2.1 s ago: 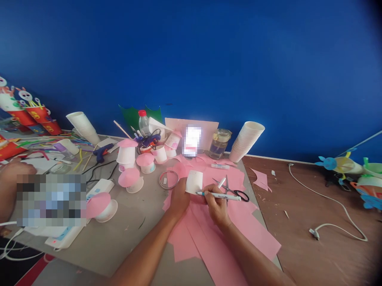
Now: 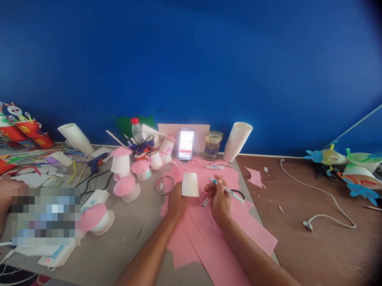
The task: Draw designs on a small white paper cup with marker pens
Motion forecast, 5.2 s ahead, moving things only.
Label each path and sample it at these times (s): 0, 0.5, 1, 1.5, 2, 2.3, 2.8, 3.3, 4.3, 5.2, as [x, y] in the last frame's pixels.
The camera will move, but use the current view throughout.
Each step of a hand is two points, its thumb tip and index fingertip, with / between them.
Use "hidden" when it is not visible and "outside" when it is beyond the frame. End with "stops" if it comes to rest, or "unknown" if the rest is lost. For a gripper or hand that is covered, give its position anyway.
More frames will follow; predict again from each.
white marker pen with blue tip: [227, 191] [211, 199] [204, 201] [202, 202] [199, 206] [203, 205] [216, 197] stops
left hand: [185, 191]/[189, 189] [186, 191]/[190, 189] [185, 187]/[188, 187] [190, 189]/[185, 178] stops
right hand: [219, 179]/[214, 177] [204, 187]/[202, 181] [198, 195]/[198, 182] [201, 195]/[195, 187] [199, 195]/[188, 191] [197, 198]/[193, 189] [202, 190]/[198, 193] [200, 196]/[201, 199] stops

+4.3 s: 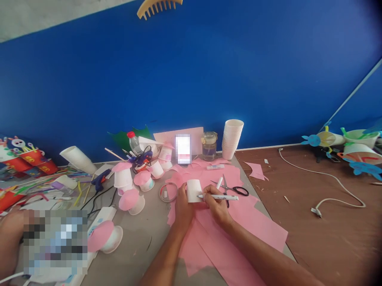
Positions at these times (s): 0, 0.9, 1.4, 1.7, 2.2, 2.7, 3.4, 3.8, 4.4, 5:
right hand: [204, 195]/[205, 199] [204, 196]/[205, 200] [206, 194]/[207, 196] [205, 194]/[207, 198] [204, 194]/[205, 198] [210, 186]/[212, 191] [205, 192]/[207, 196] [207, 187]/[209, 192] stops

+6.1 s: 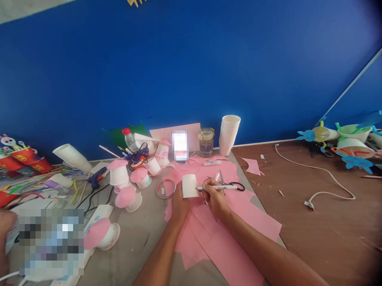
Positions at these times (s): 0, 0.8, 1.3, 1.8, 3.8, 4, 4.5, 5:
white marker pen with blue tip: [217, 188] [217, 188] [217, 188] [215, 188] outside [249, 238] [234, 257] outside
right hand: [203, 185]/[206, 189] [204, 186]/[206, 189] [204, 187]/[207, 190] [202, 192]/[203, 194] outside [222, 220]/[218, 218] [213, 237]/[205, 241] [215, 276]/[209, 280]

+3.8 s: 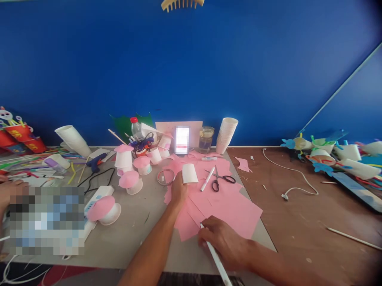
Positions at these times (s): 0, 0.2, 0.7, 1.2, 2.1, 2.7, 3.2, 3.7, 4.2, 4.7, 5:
white marker pen with blue tip: [215, 257] [240, 209] [227, 225] [217, 250] [219, 171] [214, 175] stops
right hand: [209, 251]/[201, 250] [219, 197]/[216, 196] [210, 212]/[204, 214] [211, 238]/[206, 240] [213, 162]/[204, 164] [202, 170]/[201, 176] stops

